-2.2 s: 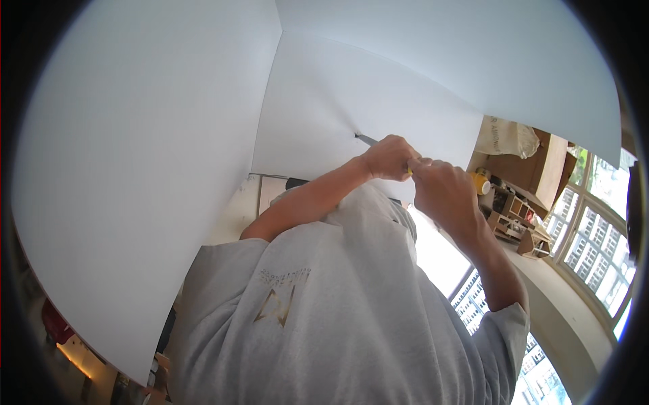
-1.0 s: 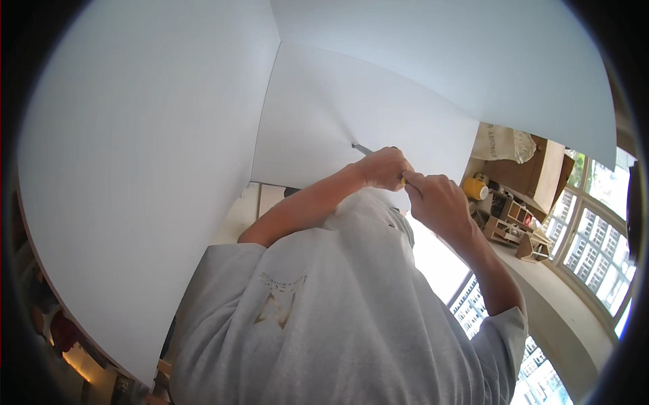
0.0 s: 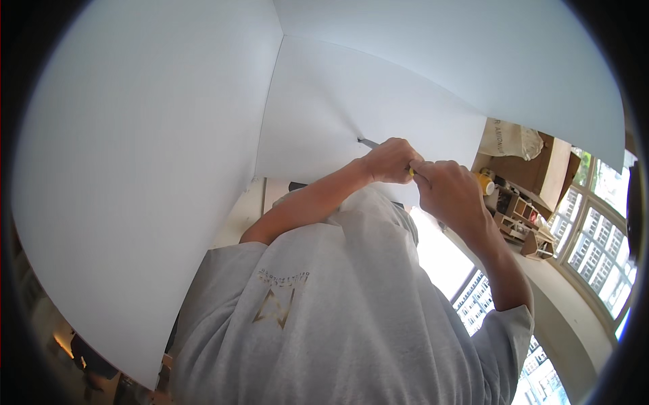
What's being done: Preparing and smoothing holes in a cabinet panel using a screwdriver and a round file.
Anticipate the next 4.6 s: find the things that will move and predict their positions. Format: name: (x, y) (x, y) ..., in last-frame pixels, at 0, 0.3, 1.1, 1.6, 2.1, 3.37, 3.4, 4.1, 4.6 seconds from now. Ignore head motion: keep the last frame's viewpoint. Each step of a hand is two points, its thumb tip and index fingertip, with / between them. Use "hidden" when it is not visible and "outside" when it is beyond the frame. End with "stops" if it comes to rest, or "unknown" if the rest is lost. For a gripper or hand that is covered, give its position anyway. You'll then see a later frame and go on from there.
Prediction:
metal file with black and yellow handle: (373, 146) (373, 142) (366, 146) (394, 171) (398, 166) (361, 145) (360, 145) (388, 154) (360, 142)
left hand: (404, 169)/(403, 168) (410, 168)/(410, 167) (414, 166)/(399, 166) (409, 159)/(395, 163) (408, 146)/(390, 158) (410, 156)/(400, 155) (411, 158)/(403, 157) (404, 146)/(395, 146) (408, 145)/(398, 149)
right hand: (429, 181)/(420, 171) (430, 174)/(421, 162) (420, 193)/(416, 179) (411, 185)/(408, 175) (423, 178)/(424, 174) (417, 181)/(409, 170) (417, 182)/(410, 170) (414, 165)/(409, 159) (415, 169)/(417, 169)

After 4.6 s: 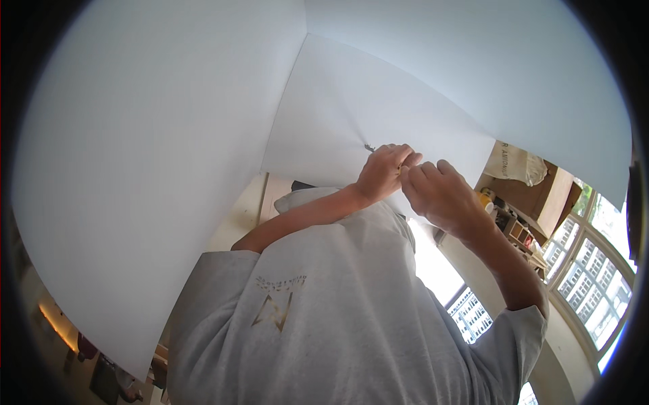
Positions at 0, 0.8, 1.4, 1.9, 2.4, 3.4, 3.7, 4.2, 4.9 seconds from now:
metal file with black and yellow handle: (372, 150) (390, 189) (402, 184) (383, 160) (374, 152) (367, 148) (370, 149) (368, 152) (371, 156)
left hand: (418, 158)/(408, 161) (417, 214)/(415, 211) (424, 200)/(427, 199) (429, 162)/(424, 161) (419, 154)/(419, 149) (414, 138)/(411, 134) (421, 145)/(416, 139) (420, 144)/(413, 141) (420, 157)/(417, 150)
right hand: (423, 183)/(424, 183) (419, 245)/(426, 229) (439, 230)/(442, 215) (443, 193)/(430, 170) (432, 178)/(420, 159) (424, 165)/(413, 150) (426, 167)/(412, 150) (429, 161)/(415, 146) (429, 179)/(415, 169)

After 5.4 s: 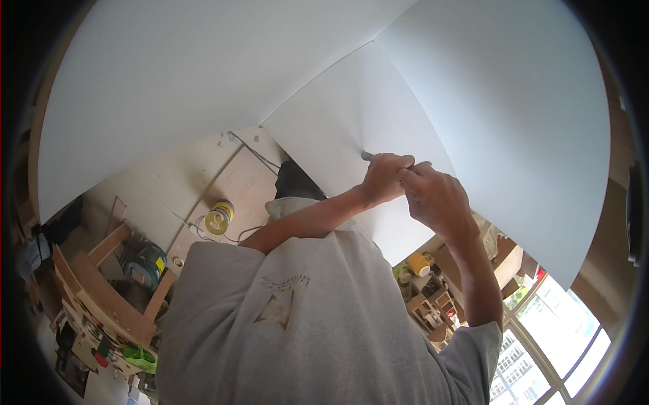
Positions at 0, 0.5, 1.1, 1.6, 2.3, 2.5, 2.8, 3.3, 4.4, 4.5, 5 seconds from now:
metal file with black and yellow handle: (369, 157) (370, 157) (366, 153) (370, 158) (390, 165) (370, 157) stops
left hand: (416, 178)/(406, 171) (417, 171)/(401, 173) (406, 169)/(395, 167) (420, 173)/(407, 172) (409, 162)/(392, 169) (416, 169)/(402, 169) (425, 174)/(408, 172) (422, 177)/(406, 177) (411, 175)/(399, 175) (412, 176)/(400, 176) (422, 167)/(408, 175)
right hand: (414, 186)/(411, 178) (409, 185)/(406, 185) (406, 179)/(398, 170) (420, 186)/(411, 179) (396, 183)/(393, 181) (410, 183)/(405, 178) (416, 185)/(411, 175) (409, 184)/(406, 179) (414, 181)/(409, 176) (411, 186)/(407, 181) (412, 186)/(406, 181)

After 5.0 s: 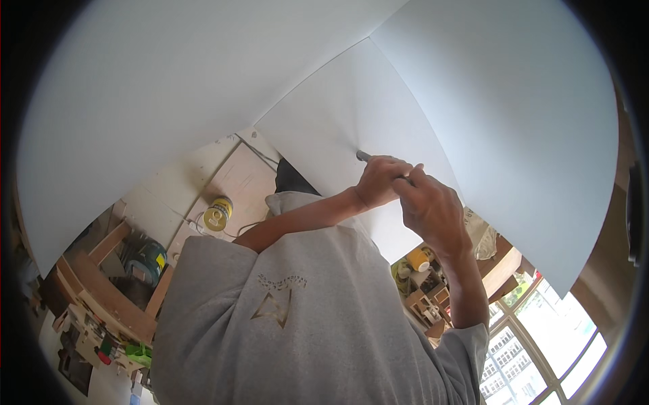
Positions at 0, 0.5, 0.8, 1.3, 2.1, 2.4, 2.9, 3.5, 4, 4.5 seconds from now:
right hand: (408, 192)/(401, 187) (406, 196)/(397, 192) (410, 193)/(402, 188) (408, 185)/(399, 175) (408, 188)/(402, 178) (412, 196)/(405, 189) (408, 194)/(404, 187) (416, 180)/(417, 176) (413, 191)/(411, 187) (416, 188)/(419, 184)

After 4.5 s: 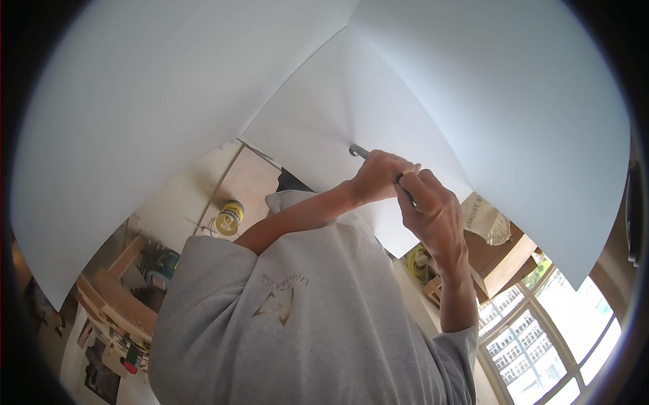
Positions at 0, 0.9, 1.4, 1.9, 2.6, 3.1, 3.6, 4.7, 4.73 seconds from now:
metal file with black and yellow handle: (365, 154) (362, 153) (360, 156) (355, 154) (355, 157) (352, 156) (360, 154) (421, 196) (424, 197)
left hand: (417, 171)/(396, 176) (412, 165)/(395, 174) (407, 171)/(391, 179) (394, 169)/(377, 176) (403, 168)/(391, 171) (401, 165)/(391, 168) (406, 170)/(398, 168) (315, 149)/(327, 119) (318, 148)/(329, 119)
right hand: (406, 184)/(409, 181) (405, 188)/(401, 183) (397, 197)/(389, 195) (378, 197)/(372, 198) (399, 188)/(394, 185) (393, 174)/(385, 171) (397, 174)/(399, 172) (436, 238)/(436, 233) (434, 239)/(433, 232)

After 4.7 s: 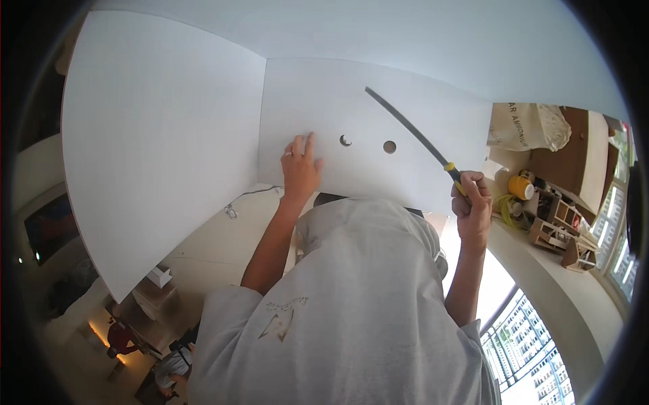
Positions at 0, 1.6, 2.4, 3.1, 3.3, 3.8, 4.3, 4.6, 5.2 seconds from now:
metal file with black and yellow handle: (424, 140) (416, 156) (431, 143) (434, 137) stops
left hand: (321, 158)/(311, 131) (311, 254)/(307, 250) (315, 251)/(311, 239) (317, 249)/(315, 236) (311, 243)/(311, 233) unknown
right hand: (463, 176)/(459, 170) (429, 185)/(434, 191) (432, 172)/(436, 179) (435, 167)/(439, 174) stops

